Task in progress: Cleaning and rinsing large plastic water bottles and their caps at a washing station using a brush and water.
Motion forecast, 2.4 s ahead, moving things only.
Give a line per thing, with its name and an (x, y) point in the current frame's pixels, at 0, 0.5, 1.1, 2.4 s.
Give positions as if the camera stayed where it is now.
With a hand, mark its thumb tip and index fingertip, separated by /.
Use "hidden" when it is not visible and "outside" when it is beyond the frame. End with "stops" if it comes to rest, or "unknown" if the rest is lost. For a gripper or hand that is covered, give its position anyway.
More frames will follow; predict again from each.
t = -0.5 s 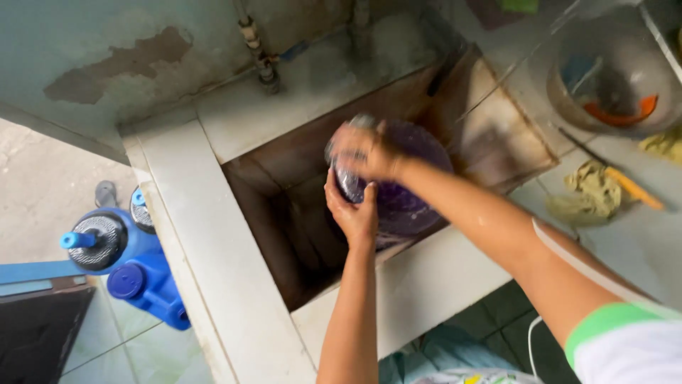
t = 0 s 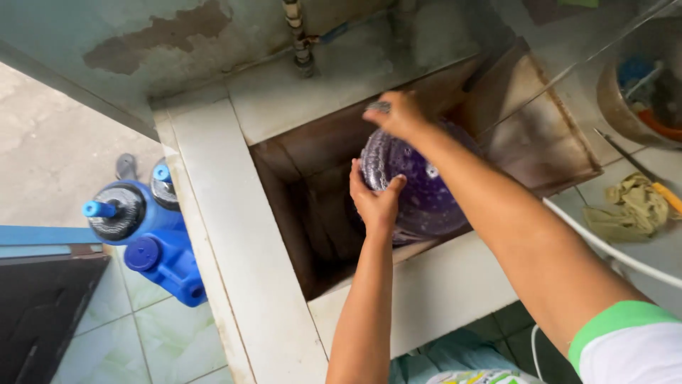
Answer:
large purple plastic water bottle: (419, 181) (420, 179) (412, 169) (431, 186)
grey scouring pad: (380, 109) (377, 126) (433, 112) (465, 128)
left hand: (398, 175)/(353, 159) (407, 175)/(357, 167) (386, 160)/(351, 144) (335, 185)/(343, 186)
right hand: (360, 122)/(371, 114) (360, 140)/(370, 120) (419, 126)/(430, 110) (449, 147)/(468, 114)

